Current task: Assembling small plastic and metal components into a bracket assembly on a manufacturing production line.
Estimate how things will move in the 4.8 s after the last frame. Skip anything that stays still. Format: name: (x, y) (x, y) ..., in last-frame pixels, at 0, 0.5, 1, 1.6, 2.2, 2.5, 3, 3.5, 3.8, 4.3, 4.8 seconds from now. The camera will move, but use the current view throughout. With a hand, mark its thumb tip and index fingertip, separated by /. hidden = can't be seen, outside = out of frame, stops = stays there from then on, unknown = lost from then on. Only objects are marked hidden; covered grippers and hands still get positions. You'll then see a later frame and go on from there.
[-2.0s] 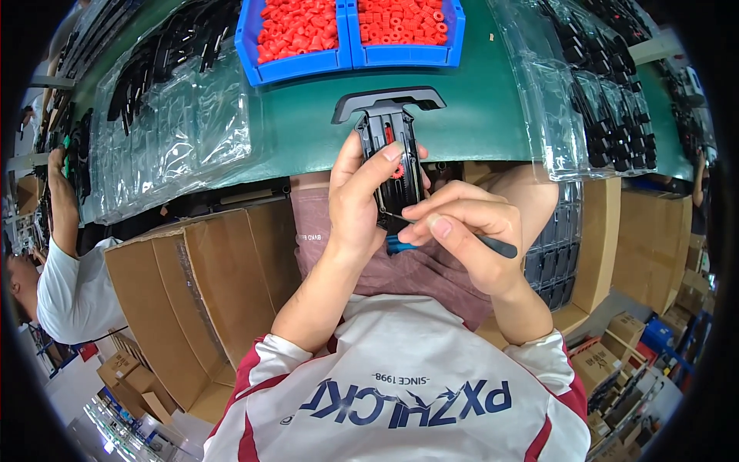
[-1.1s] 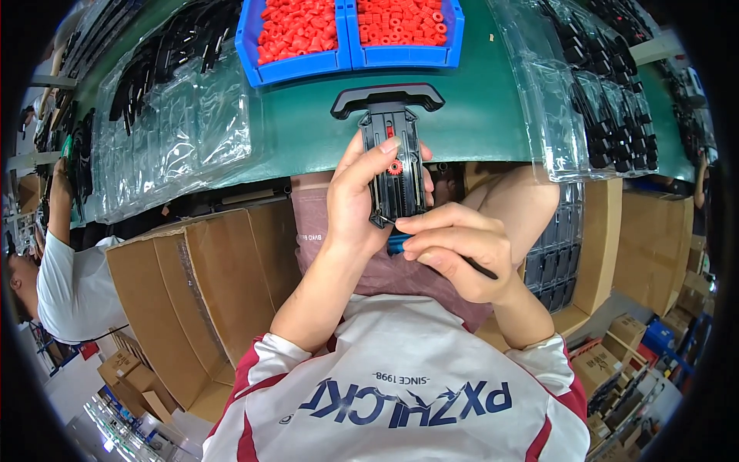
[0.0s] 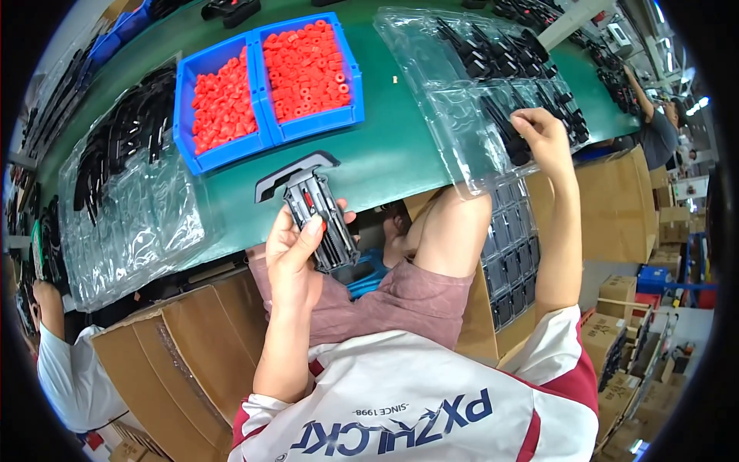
black bracket assembly with red gear: (318, 217) (326, 198) (352, 196) (394, 201) (390, 198) (409, 209) (409, 239) (381, 238) (376, 235) (361, 239) (327, 238)
black lower clamp arm: (510, 136) (373, 230) (389, 230) (397, 247) (397, 243) (412, 258) (408, 301) (393, 285) (397, 282) hidden hidden
dark gray slotted cover plate: hidden hidden hidden hidden (496, 272) (547, 232) (409, 256) (386, 246) (384, 245) (371, 249) (340, 251)
left hand: (317, 221)/(312, 189) (322, 222)/(307, 180) (359, 224)/(334, 178) (386, 197)/(382, 175) (383, 194)/(378, 175) (392, 209)/(386, 184) (389, 244)/(384, 203) (381, 253)/(368, 218) (379, 247)/(368, 215) (351, 243)/(350, 207) (313, 234)/(319, 211)
right hand: (517, 124)/(513, 118) (375, 283)/(364, 269) (371, 280)/(366, 263) (494, 232)/(493, 226) (515, 260)/(518, 262) (562, 231)/(551, 232) (425, 225)/(436, 248) (400, 222)/(405, 231) (394, 215)/(392, 212) (380, 264)/(382, 250) (360, 279)/(351, 257)

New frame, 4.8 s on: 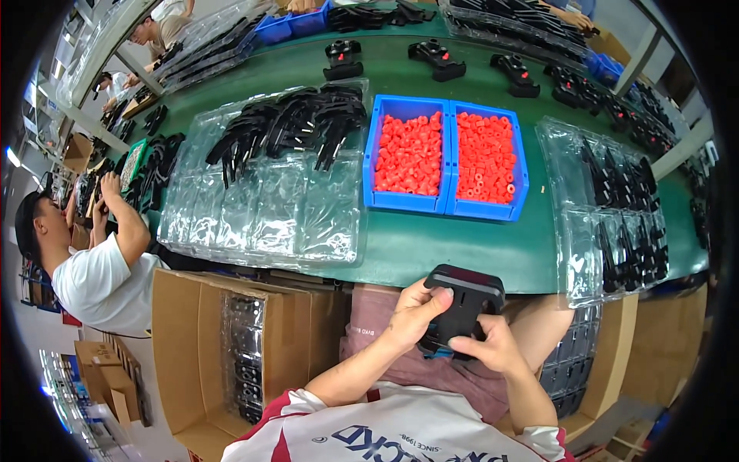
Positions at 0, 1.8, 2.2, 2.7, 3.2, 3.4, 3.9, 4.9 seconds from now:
black bracket assembly with red gear: (460, 305) (647, 193) (647, 193) hidden hidden hidden hidden hidden
black tweezers: hidden hidden hidden (465, 113) (419, 119) (423, 113) hidden hidden

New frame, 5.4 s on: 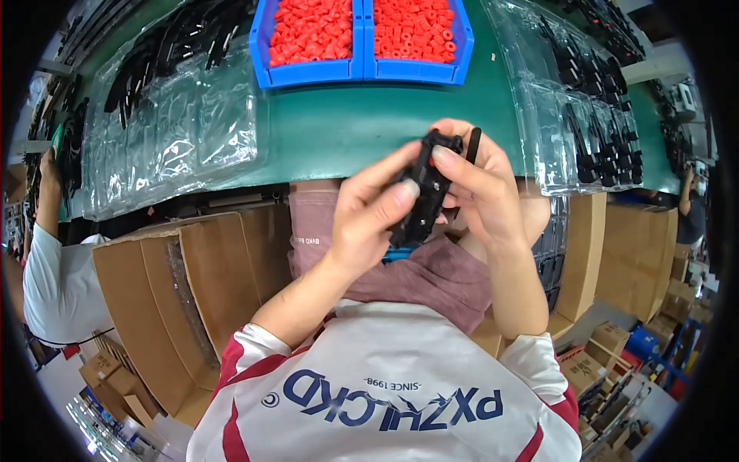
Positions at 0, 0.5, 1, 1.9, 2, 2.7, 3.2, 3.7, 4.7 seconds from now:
black tweezers: (472, 150) (395, 10) hidden hidden hidden hidden (424, 17) (505, 126) (471, 216)
black bracket base housing: (424, 191) (351, 120) (355, 119) (363, 120) (364, 123) (354, 123) (359, 129) (397, 128) (399, 135)
red plastic button: (433, 161) (348, 91) (350, 89) (356, 91) (358, 93) (351, 93) (355, 96) (398, 97) (395, 104)
small red gear: hidden hidden (394, 8) (367, 116) (366, 117) (362, 123) (358, 127) (399, 131) hidden
black T-shaped upper clamp arm: hidden hidden hidden hidden hidden hidden (351, 23) (402, 67) (395, 72)
left hand: (407, 195)/(416, 141) (325, 123)/(353, 76) (327, 118)/(358, 75) (345, 121)/(372, 83) (354, 120)/(374, 76) (348, 119)/(361, 71) (312, 90)/(370, 69) (400, 109)/(408, 95) (404, 120)/(402, 103)
right hand: (437, 156)/(432, 129) (397, 18)/(402, 16) outside/(415, 1) (338, 59)/(332, 59) (278, 12)/(279, 6) outside (398, 31)/(384, 15) (508, 94)/(482, 108) (446, 197)/(437, 195)

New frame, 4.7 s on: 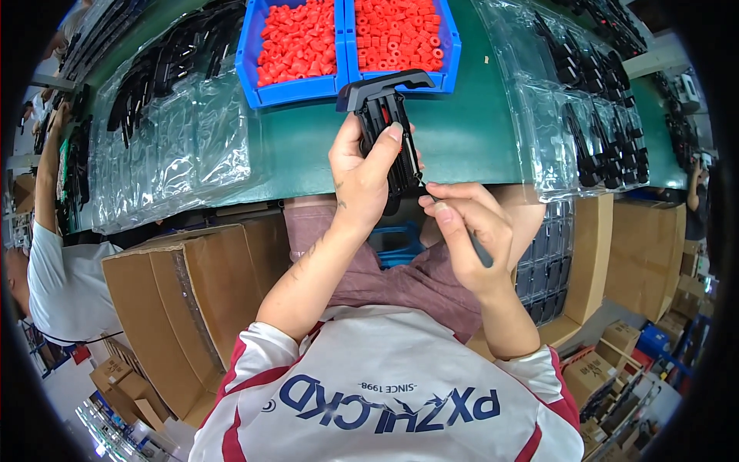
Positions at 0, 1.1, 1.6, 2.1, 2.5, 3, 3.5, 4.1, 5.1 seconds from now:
black tweezers: (464, 229) (460, 228) (437, 211) (487, 209) (443, 206) (436, 219) (441, 229) hidden (437, 268)
black bracket base housing: (390, 148) (395, 140) (391, 136) (391, 140) (389, 143) (380, 139) (391, 139) (379, 130) (416, 145)
red plastic button: (386, 117) hidden hidden (388, 110) (388, 113) (377, 109) (389, 110) (374, 102) (404, 115)
small red gear: hidden hidden hidden (396, 142) (394, 146) (383, 143) (395, 143) hidden (423, 149)
black T-shaped upper clamp arm: (383, 84) (389, 85) (382, 78) (387, 76) (390, 80) (374, 76) (389, 77) (369, 67) (392, 86)
black lower clamp arm: (582, 156) (582, 156) (582, 156) (582, 156) (582, 156) (582, 156) (582, 156) (582, 154) (452, 192)
left hand: (395, 133)/(393, 115) (401, 131)/(396, 117) (397, 122)/(395, 111) (388, 121)/(396, 108) (385, 125)/(394, 112) (378, 120)/(391, 110) (391, 123)/(397, 108) (378, 124)/(379, 98) (414, 178)/(408, 117)
right hand: (438, 210)/(430, 208) (433, 208)/(432, 204) (421, 209)/(422, 203) (451, 192)/(433, 190) (411, 188)/(390, 187) (405, 211)/(393, 209) (406, 217)/(397, 215) (600, 144)/(597, 133) (413, 242)/(414, 217)

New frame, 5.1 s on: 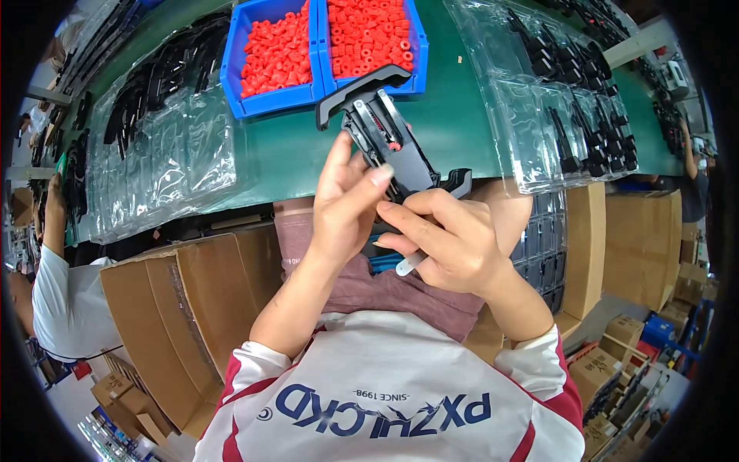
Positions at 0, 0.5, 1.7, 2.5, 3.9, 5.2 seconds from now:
black tweezers: (413, 260) (425, 264) (444, 272) hidden (597, 250) hidden
black bracket base housing: (387, 143) (407, 145) (451, 161) (428, 140) (443, 186) (356, 212)
red plastic button: (375, 116) (391, 122) (427, 136) (413, 119) (431, 162) hidden
small red gear: (394, 147) (408, 150) (432, 163) (412, 143) (431, 192) hidden
black T-shaped upper clamp arm: (361, 89) (379, 88) (423, 101) (414, 86) (434, 132) (370, 156)
black lower clamp arm: (423, 185) (444, 187) (487, 201) (441, 190) (439, 239) (375, 269)
dark gray slotted cover plate: hidden hidden hidden hidden (570, 242) (380, 213)
left hand: (386, 174)/(379, 118) (412, 178)/(395, 117) (426, 155)/(427, 134) (411, 133)/(414, 117) (421, 181)/(419, 153) (373, 216)/(362, 173)
right hand: (389, 236)/(386, 211) (404, 239)/(403, 218) (433, 247)/(437, 228) (548, 264)/(551, 261) (585, 243)/(583, 227) (396, 200)/(391, 177)

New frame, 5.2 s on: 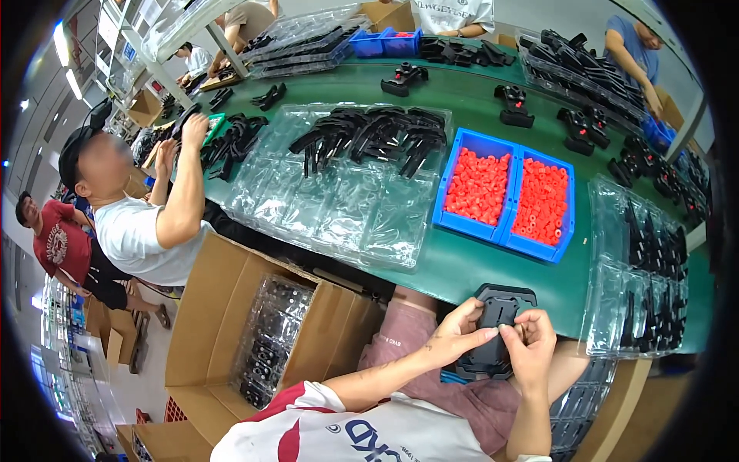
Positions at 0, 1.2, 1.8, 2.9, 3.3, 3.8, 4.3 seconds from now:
black bracket base housing: (494, 327) (488, 317) (473, 313) (568, 126) stops
black T-shaped upper clamp arm: (506, 293) (490, 304) (483, 292) hidden hidden hidden hidden
dark gray slotted cover plate: (493, 335) (476, 336) (470, 330) hidden hidden hidden hidden
left hand: (488, 335)/(495, 302) (480, 305)/(492, 299) (473, 303)/(486, 296) (482, 293)/(485, 273) (295, 357)/(278, 359) (356, 430)/(351, 438) (242, 295)/(238, 294)
right hand: (508, 330)/(512, 313) (470, 359)/(485, 359) (470, 354)/(487, 357) (581, 171)/(588, 157) unknown

